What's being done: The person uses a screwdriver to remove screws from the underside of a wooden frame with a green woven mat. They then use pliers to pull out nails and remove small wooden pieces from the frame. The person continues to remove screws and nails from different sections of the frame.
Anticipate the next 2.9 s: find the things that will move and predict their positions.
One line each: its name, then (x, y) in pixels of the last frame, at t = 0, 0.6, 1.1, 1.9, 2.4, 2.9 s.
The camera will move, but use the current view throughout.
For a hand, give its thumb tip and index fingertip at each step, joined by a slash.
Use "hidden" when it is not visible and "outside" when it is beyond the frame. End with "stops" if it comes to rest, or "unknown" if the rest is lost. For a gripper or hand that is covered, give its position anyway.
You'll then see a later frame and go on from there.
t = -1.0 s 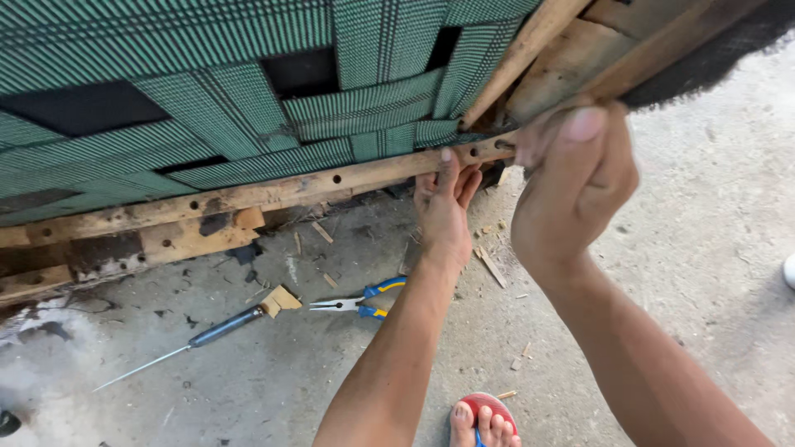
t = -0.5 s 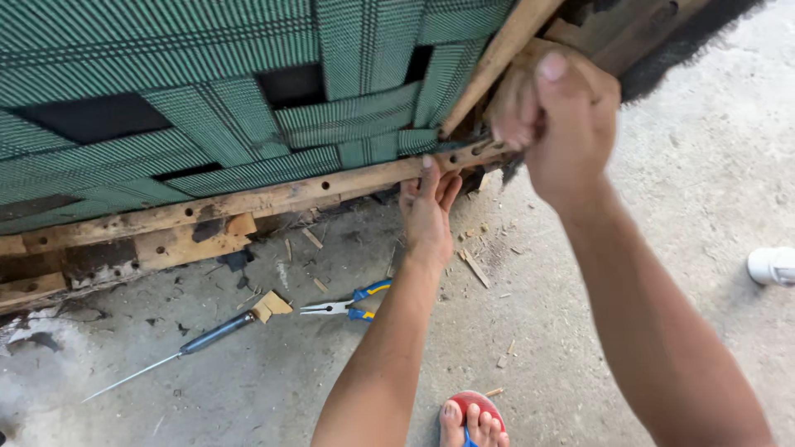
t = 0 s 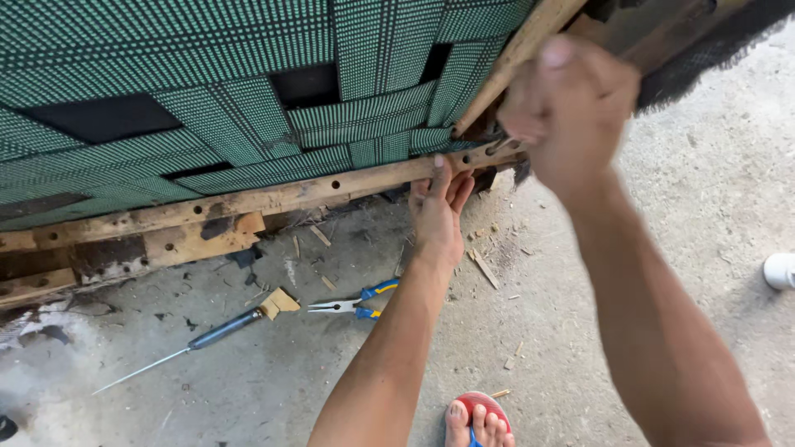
orange-handled screwdriver: (503, 142) (533, 133) (563, 129) (580, 146) (552, 152) (569, 139)
left hand: (441, 163)/(443, 161) (449, 182)/(451, 183) (492, 116)/(506, 119) (510, 133)/(509, 138) (510, 135)/(509, 133) (507, 126)/(506, 129)
right hand: (570, 41)/(554, 109) (552, 75)/(532, 109) (575, 125)/(605, 141) (609, 151)/(616, 119) (572, 161)/(586, 165) (592, 165)/(601, 134)

